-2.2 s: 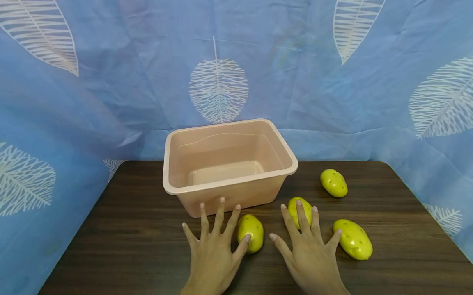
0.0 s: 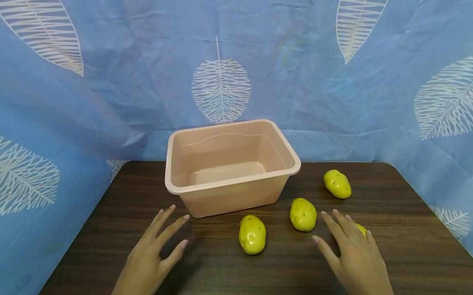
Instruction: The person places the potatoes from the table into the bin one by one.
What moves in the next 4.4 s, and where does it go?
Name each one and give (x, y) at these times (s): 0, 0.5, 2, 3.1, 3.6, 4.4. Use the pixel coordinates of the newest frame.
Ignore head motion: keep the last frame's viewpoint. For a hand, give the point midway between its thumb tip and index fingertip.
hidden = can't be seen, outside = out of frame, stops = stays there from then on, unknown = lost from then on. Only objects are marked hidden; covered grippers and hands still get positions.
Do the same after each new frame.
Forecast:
yellow potato: (361, 231) (361, 231) (361, 231) (361, 231) (347, 228) (344, 227)
left hand: (194, 228) (178, 222) (180, 183) (184, 181) stops
right hand: (322, 227) (329, 228) (343, 228) (354, 226) (351, 227) (350, 228)

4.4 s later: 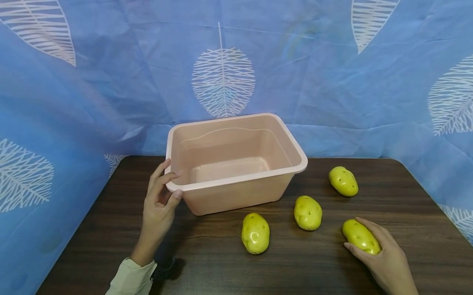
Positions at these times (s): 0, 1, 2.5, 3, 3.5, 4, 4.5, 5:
yellow potato: (361, 237) (358, 237) (356, 225) (343, 212) (325, 198) (308, 184) (289, 167) (274, 154)
right hand: (357, 227) (354, 228) (350, 219) (339, 209) (323, 195) (306, 182) (287, 164) (267, 153)

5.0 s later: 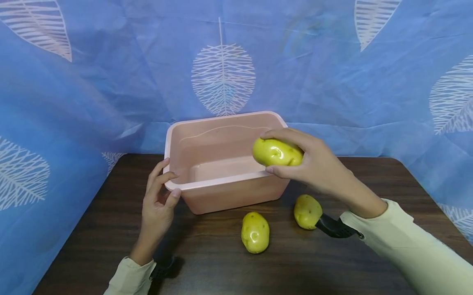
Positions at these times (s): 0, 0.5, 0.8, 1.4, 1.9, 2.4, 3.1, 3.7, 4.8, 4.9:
yellow potato: (277, 153) (260, 144) (250, 137) (230, 130) (218, 125) (214, 123) (208, 130) (203, 139) (204, 149) (199, 153)
right hand: (269, 152) (253, 144) (242, 137) (223, 128) (212, 122) (208, 119) (202, 128) (198, 138) (199, 146) (200, 144)

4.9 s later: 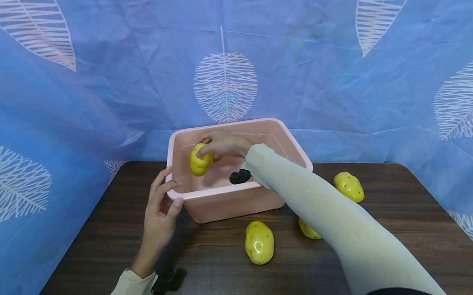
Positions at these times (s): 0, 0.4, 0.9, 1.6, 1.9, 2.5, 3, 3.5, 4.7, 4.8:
yellow potato: (201, 160) (207, 187) stops
right hand: (202, 151) (203, 148) (205, 143) (213, 138) (226, 135) (248, 137) (265, 140) (295, 139) (352, 158) (355, 160)

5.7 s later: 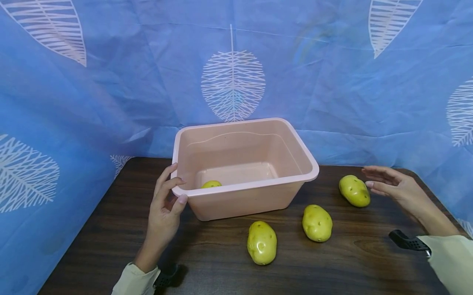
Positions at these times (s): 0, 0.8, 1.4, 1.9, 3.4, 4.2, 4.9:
yellow potato: (355, 191) (355, 191) (355, 191) (352, 190) (354, 187) (352, 184) (352, 180)
right hand: (371, 176) (363, 176) (356, 178) (351, 180) (352, 179) (350, 176) (350, 170)

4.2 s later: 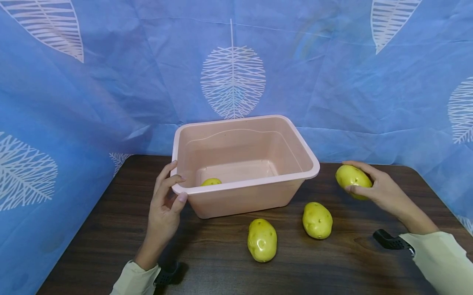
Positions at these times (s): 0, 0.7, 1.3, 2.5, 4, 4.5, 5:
yellow potato: (354, 181) (355, 177) (355, 172) (333, 168) (283, 144) (269, 133) (263, 120)
right hand: (351, 173) (351, 168) (349, 164) (325, 164) (277, 141) (263, 128) (258, 114)

